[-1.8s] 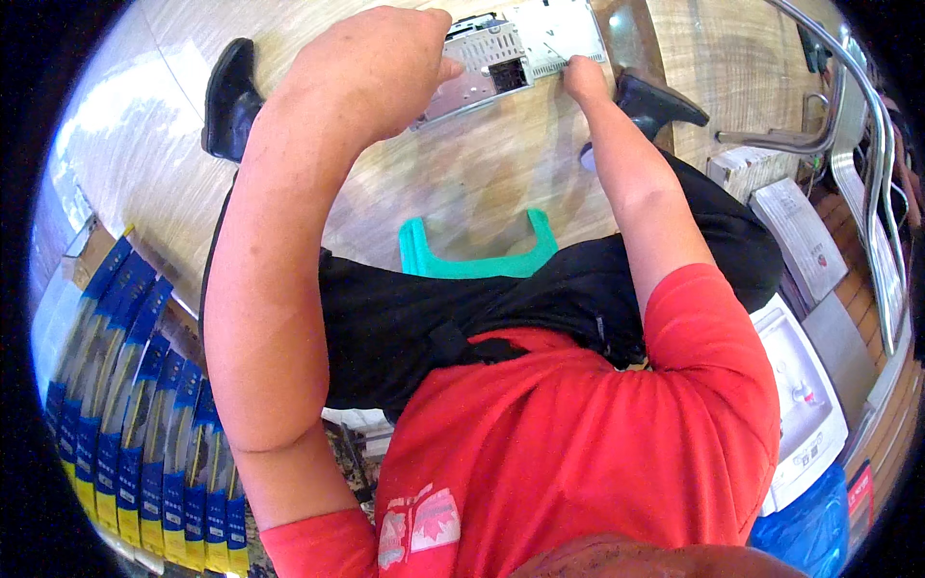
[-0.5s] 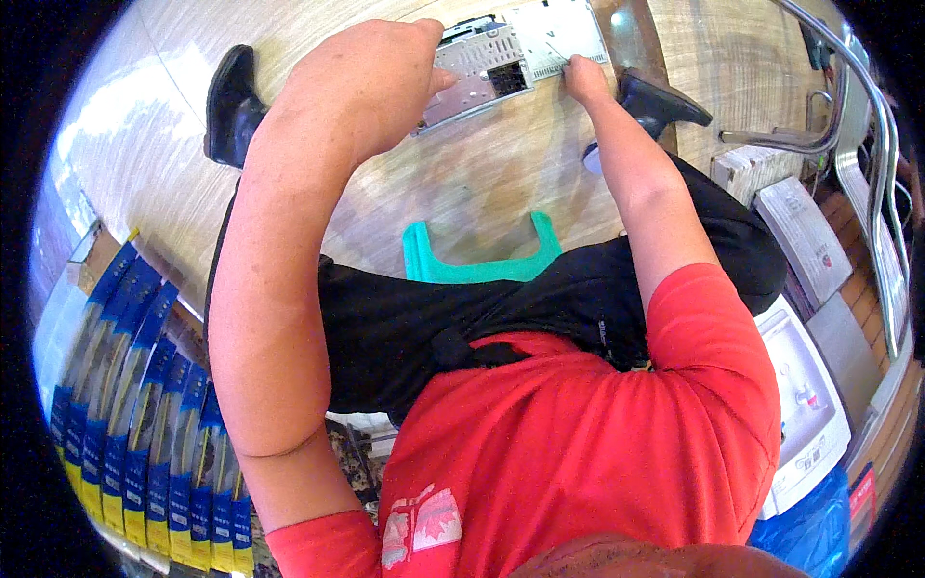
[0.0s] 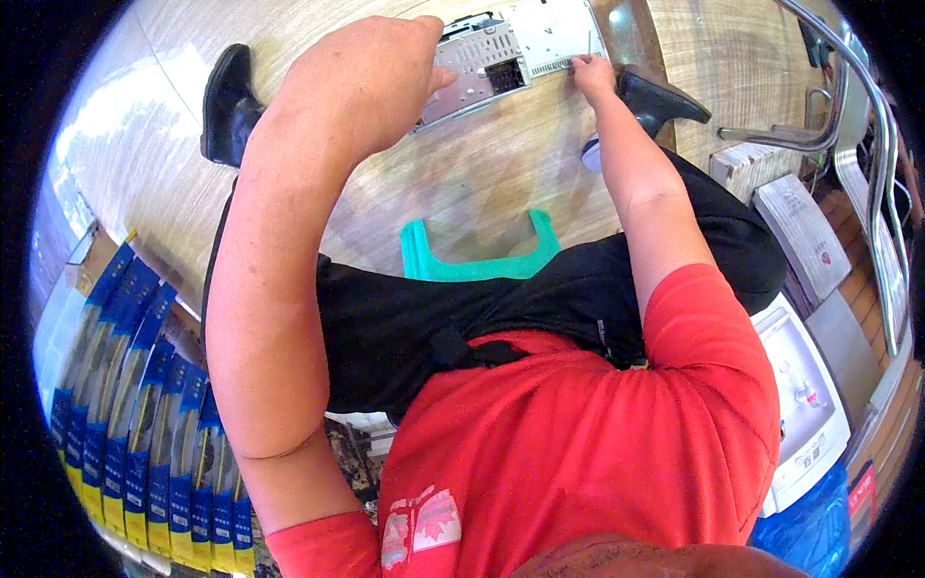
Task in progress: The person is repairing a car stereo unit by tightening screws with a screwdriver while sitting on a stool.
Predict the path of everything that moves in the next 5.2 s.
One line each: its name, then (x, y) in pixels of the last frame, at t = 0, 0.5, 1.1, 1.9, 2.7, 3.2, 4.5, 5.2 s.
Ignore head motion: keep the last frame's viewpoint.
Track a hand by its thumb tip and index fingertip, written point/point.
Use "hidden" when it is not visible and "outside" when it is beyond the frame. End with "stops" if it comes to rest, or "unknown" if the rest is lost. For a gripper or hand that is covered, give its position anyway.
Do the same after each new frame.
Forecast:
small thin screwdriver: (590, 53) (576, 57) (571, 26) (593, 18) (600, 27) (613, 43) (501, 75) (491, 79)
left hand: (431, 75)/(422, 34) (438, 70)/(427, 31) (434, 79)/(419, 50) (456, 62)/(439, 29) (574, 27)/(577, 54) (541, 34)/(536, 64) (422, 38)/(435, 33) (434, 47)/(453, 39)
right hand: (571, 58)/(575, 61) (564, 66)/(569, 64) (556, 33)/(562, 33) (575, 28)/(580, 30) (598, 35)/(599, 23) (570, 51)/(565, 49) (506, 89)/(511, 87) (497, 84)/(503, 83)

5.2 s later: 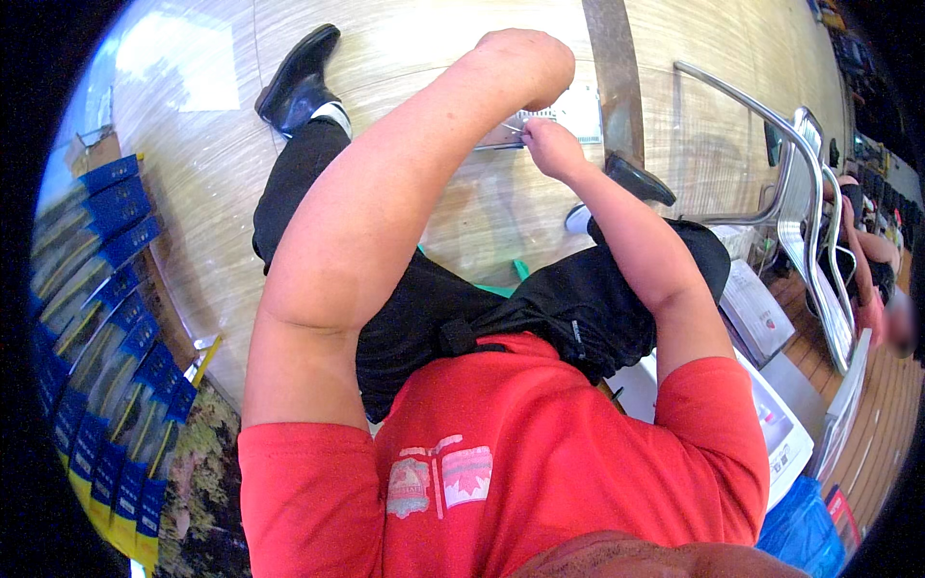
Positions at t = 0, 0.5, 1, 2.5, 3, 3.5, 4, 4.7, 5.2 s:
small thin screwdriver: (522, 133) (523, 131) (531, 131) (540, 139) (538, 141) (533, 142) (530, 135) hidden hidden
left hand: (525, 83)/(533, 85) (528, 88)/(535, 87) (524, 90)/(533, 89) (532, 90)/(520, 84) (535, 97)/(523, 79) (532, 99)/(518, 85) (529, 96)/(521, 86) (519, 113)/(523, 103) (520, 116)/(525, 104)
right hand: (526, 138)/(529, 139) (523, 137)/(529, 137) (520, 138)/(535, 148) (550, 150)/(548, 149) (549, 145)/(550, 147) (545, 150)/(545, 147) (545, 144)/(542, 139) (543, 145)/(529, 128) (546, 147)/(533, 131)

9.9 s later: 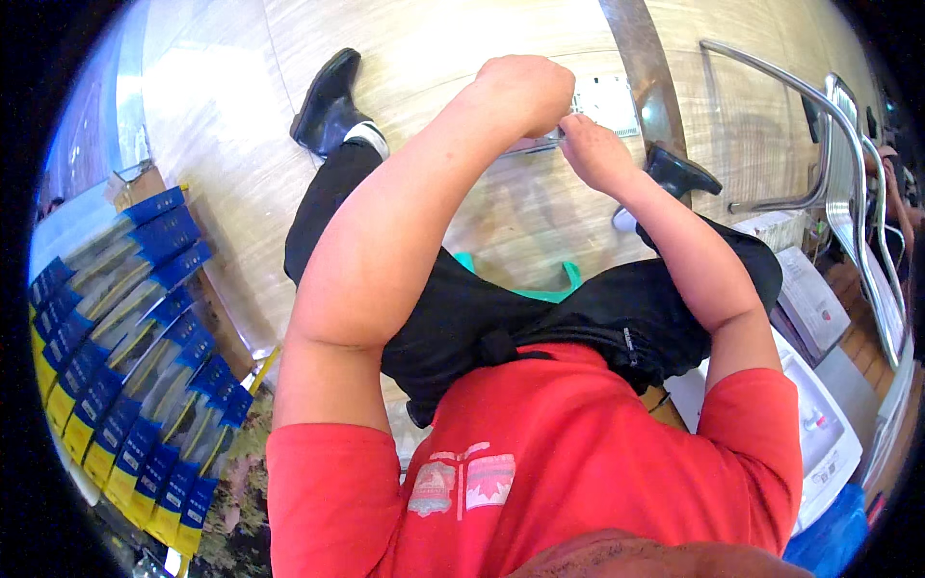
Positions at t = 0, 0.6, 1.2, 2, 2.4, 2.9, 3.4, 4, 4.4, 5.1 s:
left hand: (553, 112)/(540, 99) (552, 111)/(540, 99) (534, 110)/(536, 103) (546, 124)/(548, 113) (541, 119)/(546, 109) (537, 126)/(543, 115) (537, 128)/(527, 108) (550, 121)/(539, 99) stops

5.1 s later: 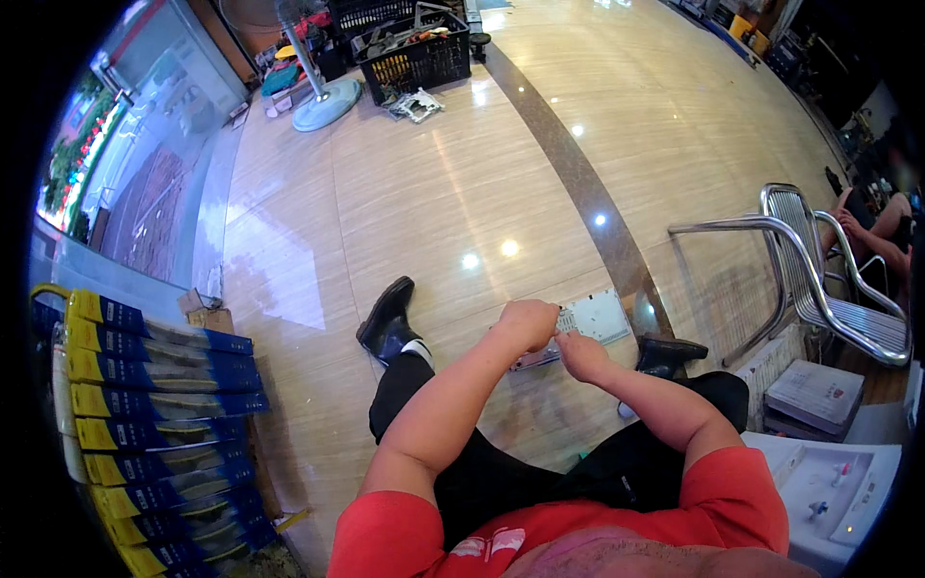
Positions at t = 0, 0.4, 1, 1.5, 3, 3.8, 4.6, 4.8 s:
right hand: (567, 351)/(560, 338) (568, 350)/(558, 335) (567, 353)/(561, 342) (549, 353)/(549, 351) (554, 358)/(555, 361) (567, 345)/(566, 350) stops

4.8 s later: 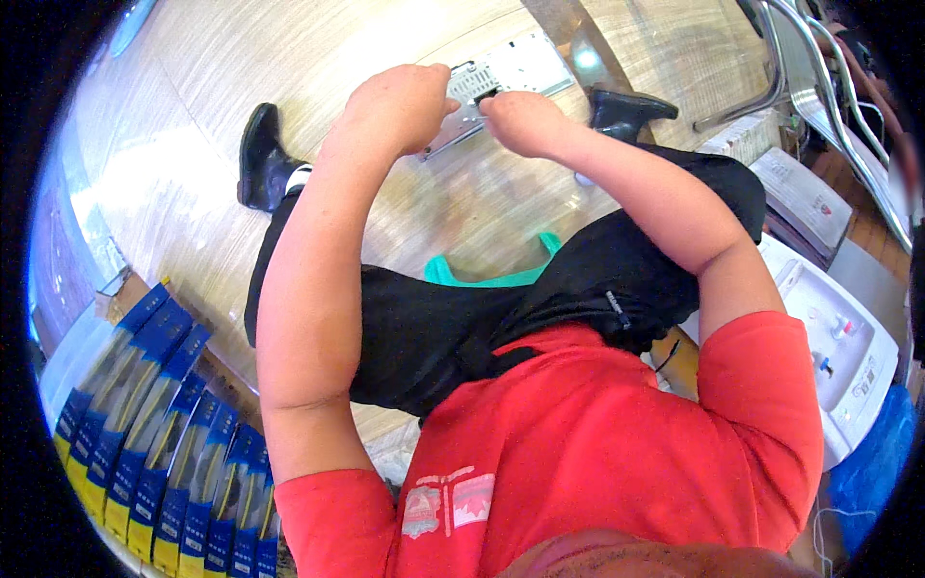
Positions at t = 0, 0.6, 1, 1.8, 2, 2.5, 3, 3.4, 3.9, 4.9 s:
small thin screwdriver: (483, 114) hidden hidden (533, 76) (528, 64) (525, 50) (520, 25) (471, 28) (477, 21) (491, 5)
left hand: (446, 100)/(431, 87) (472, 98)/(468, 93) (453, 113)/(456, 97) (458, 118)/(437, 106) (463, 120)/(451, 99) (454, 138)/(438, 116) (474, 76)/(465, 55) (451, 43)/(464, 62) (475, 39)/(494, 63) (461, 17)/(488, 29)
right hand: (499, 118)/(495, 117) (510, 123)/(502, 108) (512, 109)/(505, 103) (531, 86)/(535, 88) (529, 72)/(532, 73) (524, 75)/(518, 75) (525, 47)/(524, 41) (469, 60)/(470, 51) (491, 73)/(487, 65) (488, 27)/(490, 18)

